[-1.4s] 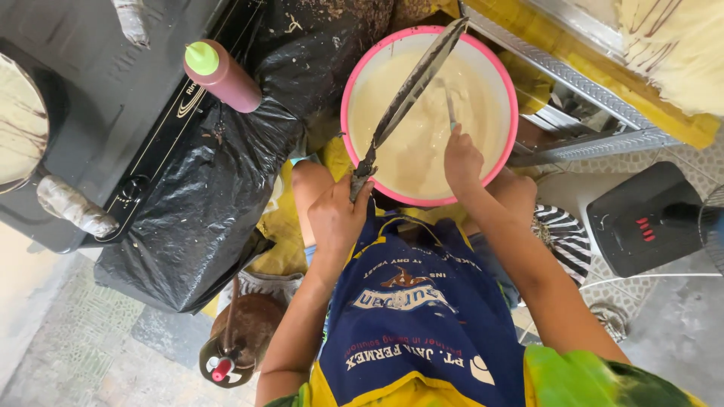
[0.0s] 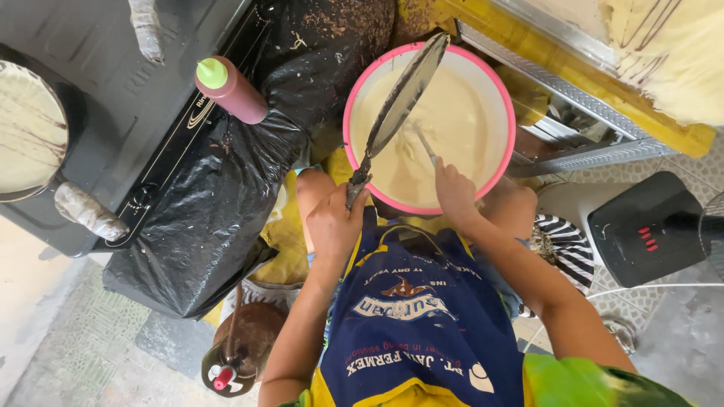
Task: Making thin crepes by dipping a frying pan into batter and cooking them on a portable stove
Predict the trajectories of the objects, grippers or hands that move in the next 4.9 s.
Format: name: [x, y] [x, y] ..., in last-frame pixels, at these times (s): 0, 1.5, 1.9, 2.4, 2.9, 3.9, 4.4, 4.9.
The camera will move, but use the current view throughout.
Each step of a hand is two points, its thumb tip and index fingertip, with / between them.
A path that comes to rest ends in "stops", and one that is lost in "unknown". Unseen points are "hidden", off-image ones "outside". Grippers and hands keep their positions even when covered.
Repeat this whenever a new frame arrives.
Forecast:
black crepe pan with wrapped handle: [405, 96] [336, 112] [146, 71] outside outside [170, 53] stops
black crepe pan with wrapped handle: [146, 28] [146, 28] outside outside outside [693, 14] outside outside
ladle with green handle: [427, 145] [493, 178] [496, 176] stops
left hand: [370, 192]/[347, 185] [314, 221]/[328, 229] [204, 239]/[234, 234] [48, 179]/[76, 188] [115, 2]/[146, 20] unknown
right hand: [445, 173]/[439, 155] [517, 181]/[527, 199] [475, 139]/[487, 133] [106, 7]/[144, 36] outside [664, 139]/[710, 100] [533, 102]/[497, 120] [255, 139]/[275, 75]

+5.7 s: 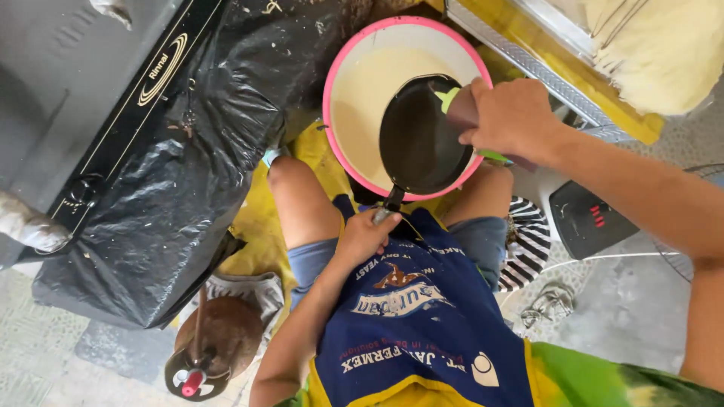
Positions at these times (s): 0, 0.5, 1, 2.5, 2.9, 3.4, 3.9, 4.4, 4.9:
black crepe pan with wrapped handle: [428, 133] [402, 112] outside [374, 94] [346, 68] [353, 59] [405, 112] [433, 103] [442, 111]
ladle with green handle: [489, 155] [489, 155] [489, 155] [468, 125] [453, 84] [444, 106] [444, 102] [493, 97] [483, 98]
chocolate squeeze bottle with green cap: [481, 122] [498, 167] [189, 14] [198, 54] stops
left hand: [395, 219]/[388, 229] [372, 214]/[369, 226] [216, 243]/[206, 246] [342, 163]/[337, 181] [333, 145]/[333, 166] [363, 164]/[369, 178] [376, 161]/[365, 181] [389, 191]/[383, 206] [393, 196]/[389, 212]
right hand: [464, 153]/[477, 103] [465, 169]/[488, 126] [189, 52]/outside [531, 156]/[530, 133] [513, 131]/[505, 104] [512, 157]/[503, 131] [487, 154]/[494, 130] [532, 162]/[544, 136] [523, 158]/[534, 132]

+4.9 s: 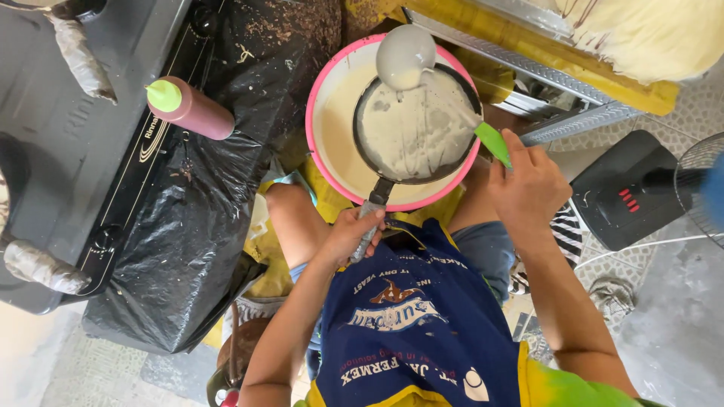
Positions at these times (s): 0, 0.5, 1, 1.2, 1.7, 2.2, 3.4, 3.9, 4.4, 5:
black crepe pan with wrapped handle: [416, 123] [409, 121] [409, 128] [407, 126] [384, 130] [339, 140] outside hidden hidden outside
black crepe pan with wrapped handle: [40, 265] [40, 265] [40, 265] [40, 265] [40, 265] [40, 265] [251, 31] outside outside outside
ladle with green handle: [455, 105] [449, 107] [460, 164] [449, 174] [431, 193] [447, 193] stops
left hand: [380, 210]/[378, 226] [375, 211]/[370, 226] [337, 201]/[313, 209] [334, 192]/[316, 195] [334, 197]/[325, 197] [316, 199]/[318, 211] outside/[13, 263] unknown
right hand: [500, 158]/[503, 131] [495, 160]/[502, 138] [493, 188]/[495, 179] [478, 194]/[473, 182] [438, 194]/[449, 180] [231, 251]/[224, 236] [406, 172]/[361, 153] [599, 103]/[642, 63] [618, 78]/[668, 38] [253, 164]/[261, 131]

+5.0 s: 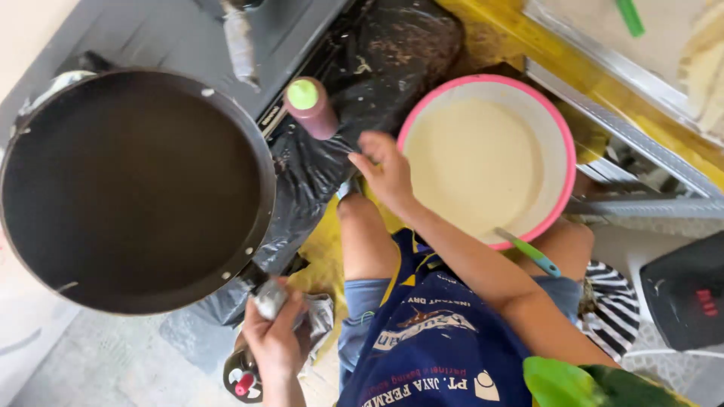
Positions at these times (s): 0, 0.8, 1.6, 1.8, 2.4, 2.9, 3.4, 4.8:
black crepe pan with wrapped handle: [138, 190] [464, 196] [374, 144] [243, 151] [404, 156] [441, 159] [445, 147] [479, 177]
ladle with green handle: [520, 246] [520, 246] [520, 246] [517, 242] [506, 228] [584, 211] [536, 194] [532, 184]
chocolate squeeze bottle with green cap: [311, 109] [532, 232] [501, 138] [367, 110] [306, 118] stops
left hand: [301, 300]/[291, 285] [427, 275]/[423, 286] [375, 265]/[373, 268] [318, 272]/[310, 269] [386, 247]/[370, 251] [399, 230]/[378, 225] [414, 207]/[409, 225] [448, 226]/[435, 239]
right hand: [344, 176]/[361, 148] [509, 242]/[522, 196] [478, 147]/[505, 104] [356, 128]/[375, 76] [524, 224]/[531, 232] [635, 227]/[641, 227] [596, 229]/[592, 200] [565, 228]/[572, 206]

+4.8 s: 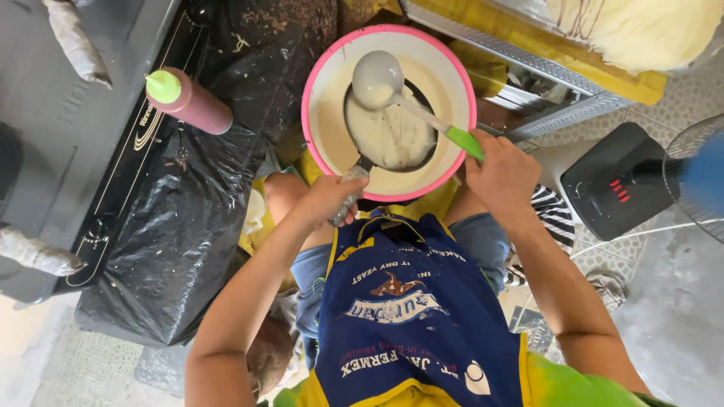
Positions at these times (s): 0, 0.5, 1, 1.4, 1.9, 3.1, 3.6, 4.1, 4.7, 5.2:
black crepe pan with wrapped handle: [75, 40] [75, 40] [75, 40] [75, 40] [75, 40] [75, 40] [75, 40] outside outside outside
black crepe pan with wrapped handle: [390, 125] [405, 119] [417, 119] [421, 119] [388, 108] [374, 92] [363, 108] outside outside outside
ladle with green handle: [428, 118] [459, 108] [461, 96] [448, 98] [432, 120] [426, 171] [443, 181] stops
left hand: [364, 180]/[358, 196] [373, 202]/[374, 214] [381, 206]/[384, 218] [379, 205]/[382, 218] [357, 193]/[358, 206] [332, 177]/[317, 178] [297, 184]/[299, 166] outside/[193, 12] outside [175, 84]/[223, 70]
right hand: [471, 155]/[473, 132] [509, 157]/[510, 129] [503, 143]/[503, 116] [496, 147]/[492, 120] [483, 161]/[486, 140] [434, 177]/[443, 158] [46, 39]/[94, 40] outside outside outside

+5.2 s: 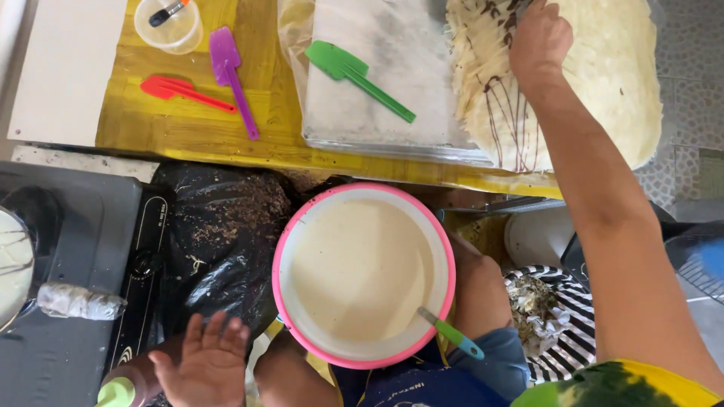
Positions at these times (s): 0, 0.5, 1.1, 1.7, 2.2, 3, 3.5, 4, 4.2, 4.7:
black crepe pan with wrapped handle: [518, 7] [351, 151] outside [283, 315] [394, 291] outside [284, 312] [326, 266] [323, 253] [290, 257]
ladle with green handle: [445, 328] [445, 328] [445, 328] [445, 328] [445, 328] [438, 294] [435, 279] [455, 242] [428, 252] [372, 241]
chocolate squeeze bottle with green cap: [136, 382] [136, 382] [243, 358] [347, 335] [465, 311] [150, 322] [167, 322] stops
left hand: [152, 356]/[196, 318] [298, 325]/[313, 310] outside outside [395, 396]/outside outside outside [315, 354]/[291, 362] [315, 339]/[300, 354] [299, 332]/[309, 347]

